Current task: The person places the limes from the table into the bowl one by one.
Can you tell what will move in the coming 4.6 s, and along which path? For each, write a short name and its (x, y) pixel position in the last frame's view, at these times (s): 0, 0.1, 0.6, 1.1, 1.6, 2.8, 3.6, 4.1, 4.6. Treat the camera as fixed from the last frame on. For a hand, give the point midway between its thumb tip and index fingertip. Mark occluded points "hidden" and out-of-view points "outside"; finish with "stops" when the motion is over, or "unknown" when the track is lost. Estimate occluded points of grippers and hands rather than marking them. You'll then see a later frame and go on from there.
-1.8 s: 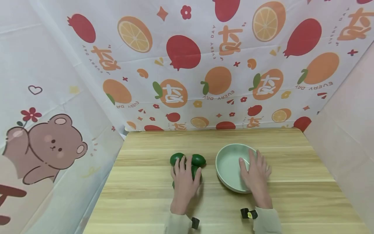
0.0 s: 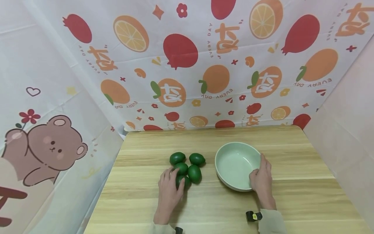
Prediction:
green lime: (183, 182) (183, 182) (183, 182) (184, 183) (184, 184) (185, 186) (185, 188) (189, 181) (198, 174)
left hand: (172, 175) (172, 176) (172, 180) (173, 182) (175, 184) (176, 188) (177, 188) (181, 181) (189, 175)

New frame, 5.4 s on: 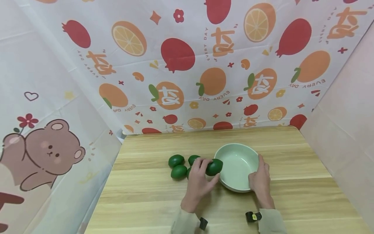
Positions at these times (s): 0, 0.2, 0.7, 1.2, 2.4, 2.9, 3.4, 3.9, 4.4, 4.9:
green lime: (214, 167) (219, 167) (225, 166) (232, 167) (235, 171) stops
left hand: (206, 169) (211, 168) (218, 167) (224, 169) (228, 173) stops

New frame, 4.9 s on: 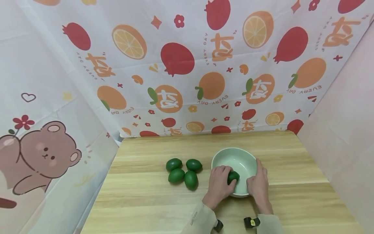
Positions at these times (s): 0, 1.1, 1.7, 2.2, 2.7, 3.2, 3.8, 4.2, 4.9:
green lime: (191, 180) hidden hidden hidden (194, 182) (195, 183) (198, 181) (207, 177) (223, 176)
left hand: (225, 176) (187, 172) (186, 176) (186, 177) (188, 181) (189, 183) (193, 179) (203, 175) (220, 176)

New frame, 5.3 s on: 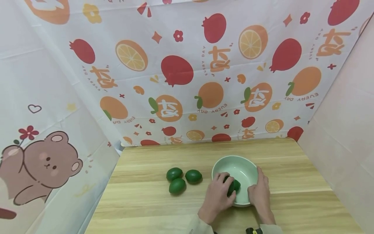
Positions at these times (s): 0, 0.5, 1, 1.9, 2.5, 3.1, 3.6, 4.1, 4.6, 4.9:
green lime: (234, 185) (234, 185) (235, 182) (243, 178) stops
left hand: (225, 187) (226, 187) (225, 184) (226, 187) (225, 188) (225, 186) (212, 173) (196, 167) (196, 173) (195, 175)

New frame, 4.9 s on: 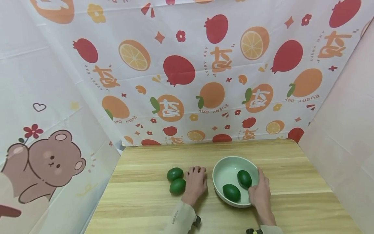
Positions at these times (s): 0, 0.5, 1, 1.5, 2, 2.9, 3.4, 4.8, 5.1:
green lime: hidden hidden hidden (199, 175) (201, 177) (209, 169) (217, 172) (224, 178) (225, 179)
left hand: (196, 175) (196, 178) (196, 180) (194, 180) (194, 176) (203, 168) (211, 171) (218, 178) (218, 179)

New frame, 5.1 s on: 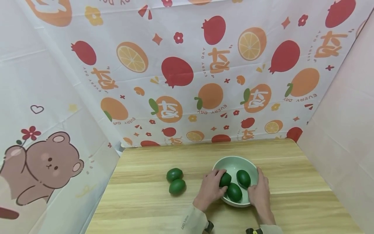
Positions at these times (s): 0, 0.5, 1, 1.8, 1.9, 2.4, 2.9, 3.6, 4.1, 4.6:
left hand: (217, 179) (217, 183) (217, 182) (211, 176) (208, 175) (190, 178) (177, 181) (175, 183) (176, 186) (177, 189)

